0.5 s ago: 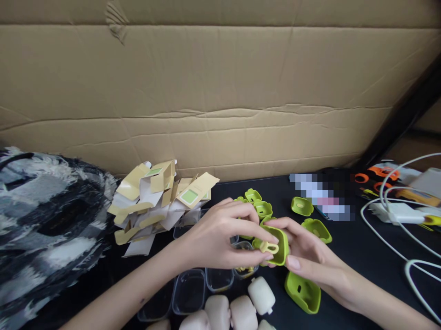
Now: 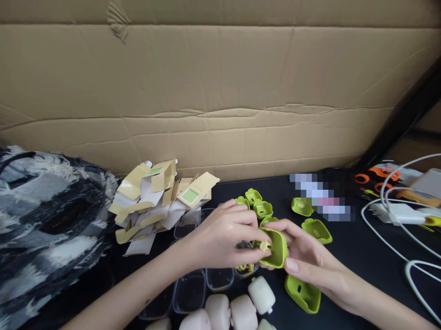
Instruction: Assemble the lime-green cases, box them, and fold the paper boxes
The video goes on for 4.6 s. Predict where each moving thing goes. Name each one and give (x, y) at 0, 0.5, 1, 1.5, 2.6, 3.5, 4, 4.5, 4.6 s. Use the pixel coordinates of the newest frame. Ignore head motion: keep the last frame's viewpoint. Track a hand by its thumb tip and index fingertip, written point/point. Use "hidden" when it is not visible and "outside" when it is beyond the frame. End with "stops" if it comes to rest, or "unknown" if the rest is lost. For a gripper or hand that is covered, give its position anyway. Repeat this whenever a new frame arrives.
lime-green case shell: (274, 248) (275, 249) (276, 248) (280, 255) (283, 233) (290, 285) (285, 260) (287, 257) (287, 256)
small yellow plastic loop clip: (265, 247) (266, 245) (268, 244) (272, 246) (279, 240) (290, 287) (265, 231) (263, 219) (263, 222)
left hand: (268, 246)/(264, 250) (266, 244)/(264, 254) (273, 246)/(272, 245) (276, 253)/(267, 259) (276, 227)/(272, 217) (290, 289)/(283, 281) (263, 246)/(266, 235) (276, 231)/(260, 216) (278, 236)/(262, 217)
right hand: (286, 262)/(267, 231) (286, 265)/(269, 233) (286, 265)/(272, 233) (294, 279)/(279, 241) (278, 252)/(282, 220) (292, 310)/(273, 251) (293, 284)/(267, 240) (296, 278)/(268, 235) (296, 277)/(268, 235)

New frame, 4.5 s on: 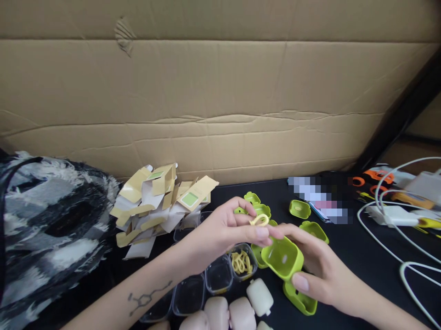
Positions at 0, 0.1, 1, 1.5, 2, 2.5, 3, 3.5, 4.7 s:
lime-green case shell: (283, 258) (283, 256) (281, 252) (281, 253) (282, 256) (283, 264) (279, 276) stops
small yellow plastic loop clip: (260, 221) (260, 223) (262, 224) (262, 224) (260, 225) (271, 255) (271, 263) (270, 268) (270, 271)
left hand: (272, 232)/(257, 218) (274, 236)/(258, 219) (265, 231)/(272, 223) (267, 233)/(270, 224) (268, 236)/(275, 223) (275, 265)/(282, 259) (275, 270)/(275, 275) (273, 269)/(272, 279) (270, 275)/(277, 280)
right hand: (291, 277)/(265, 237) (291, 276)/(265, 236) (287, 272)/(266, 232) (289, 274)/(267, 234) (291, 277)/(270, 235) (291, 288)/(265, 244) (284, 308)/(262, 247) (282, 308)/(259, 247) (279, 312)/(257, 251)

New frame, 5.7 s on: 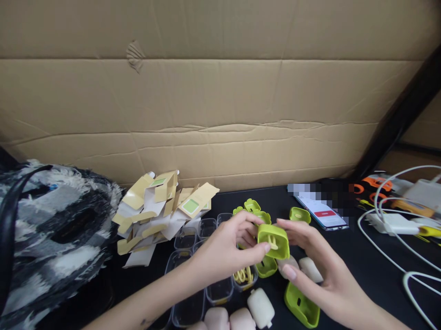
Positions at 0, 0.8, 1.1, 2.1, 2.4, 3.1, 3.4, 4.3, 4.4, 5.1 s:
lime-green case shell: (274, 242) (276, 257) (276, 258) (277, 270) (278, 268) (272, 252) (285, 200) (279, 201) stops
small yellow plastic loop clip: (271, 242) (275, 260) (274, 260) hidden hidden hidden hidden hidden hidden hidden
left hand: (271, 249)/(266, 230) (272, 270)/(271, 253) (269, 267)/(269, 255) (266, 278)/(265, 267) (265, 274)/(266, 265) (271, 260)/(267, 238) (256, 228)/(246, 198) (238, 260)/(239, 262) (237, 263)/(239, 268) (255, 243)/(261, 242)
right hand: (282, 261)/(277, 229) (286, 261)/(277, 246) (285, 261)/(278, 247) (280, 269)/(278, 260) (279, 266)/(282, 265) (281, 252)/(274, 237) (283, 193)/(282, 191) (275, 260)/(266, 249) (274, 268)/(261, 255) (266, 270)/(262, 242)

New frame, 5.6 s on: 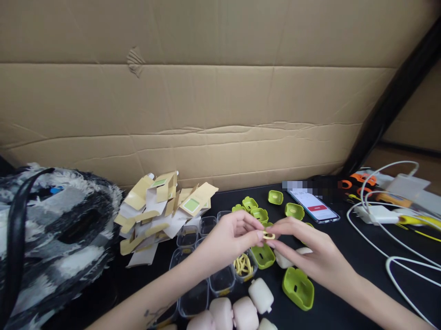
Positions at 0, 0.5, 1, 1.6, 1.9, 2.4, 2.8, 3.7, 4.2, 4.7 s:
lime-green case shell: (263, 256) (263, 256) (263, 256) (262, 254) (277, 232) (271, 243) (271, 248) (274, 236) (273, 238) (272, 240)
small yellow plastic loop clip: (268, 236) (267, 236) (263, 235) (255, 227) (259, 228) (264, 243) (261, 236) (254, 221) (258, 223) (259, 232)
left hand: (269, 238)/(265, 233) (275, 246)/(275, 236) (268, 240)/(269, 236) (257, 232)/(262, 231) (257, 233)/(262, 230) (264, 243)/(266, 248) (267, 242)/(266, 250) (261, 228)/(265, 214) (265, 232)/(272, 223) (264, 241)/(269, 226)
right hand: (272, 242)/(268, 238) (274, 240)/(272, 239) (276, 244)/(266, 234) (274, 264)/(263, 245) (279, 247)/(275, 223) (269, 255)/(262, 226) (269, 259)/(262, 230) (273, 249)/(270, 223) (273, 251)/(269, 223) (271, 253)/(267, 225)

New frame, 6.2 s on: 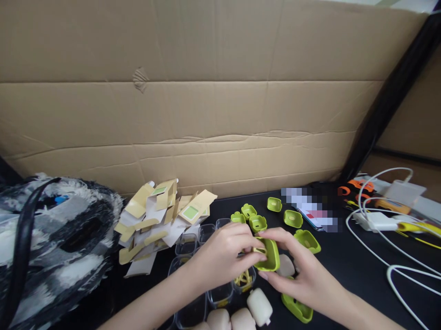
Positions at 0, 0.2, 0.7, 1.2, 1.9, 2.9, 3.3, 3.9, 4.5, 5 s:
lime-green case shell: (269, 255) (268, 257) (268, 260) (274, 246) (272, 251) (270, 256) (269, 260) (274, 253) (274, 253) (266, 243)
small yellow plastic loop clip: (259, 250) (260, 252) (264, 248) (268, 243) hidden (262, 252) (260, 254) (269, 249) (271, 250) (265, 245)
left hand: (262, 254)/(266, 255) (262, 254)/(266, 260) (265, 256)/(266, 267) (265, 250)/(272, 244) (271, 256)/(277, 262) (258, 255)/(265, 256) (260, 257)/(265, 259) (268, 259)/(265, 247) (276, 252)/(270, 237) (266, 249)/(272, 230)
right hand: (265, 267)/(259, 237) (264, 269)/(258, 239) (262, 272)/(258, 244) (268, 260)/(271, 232) (265, 264)/(268, 237) (265, 266)/(261, 241) (264, 270)/(261, 246) (268, 268)/(271, 239) (273, 272)/(280, 243) (276, 254)/(274, 236)

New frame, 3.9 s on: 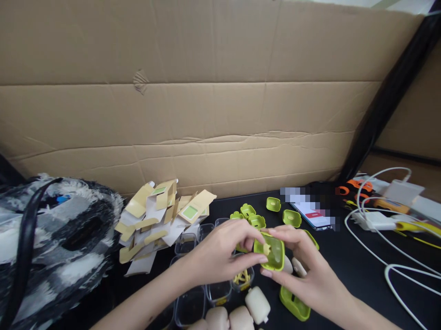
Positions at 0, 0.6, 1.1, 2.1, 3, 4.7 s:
lime-green case shell: (271, 252) (271, 252) (264, 242) (263, 254) (268, 213) (258, 203)
left hand: (266, 258)/(263, 246) (273, 251)/(267, 236) (263, 248)/(269, 229) (255, 256)/(263, 253) (257, 245)/(246, 214) (251, 242)/(252, 245)
right hand: (266, 267)/(268, 238) (270, 271)/(277, 242) (273, 253)/(272, 235) (262, 258)/(261, 247) (275, 214)/(268, 203) (291, 282)/(278, 276)

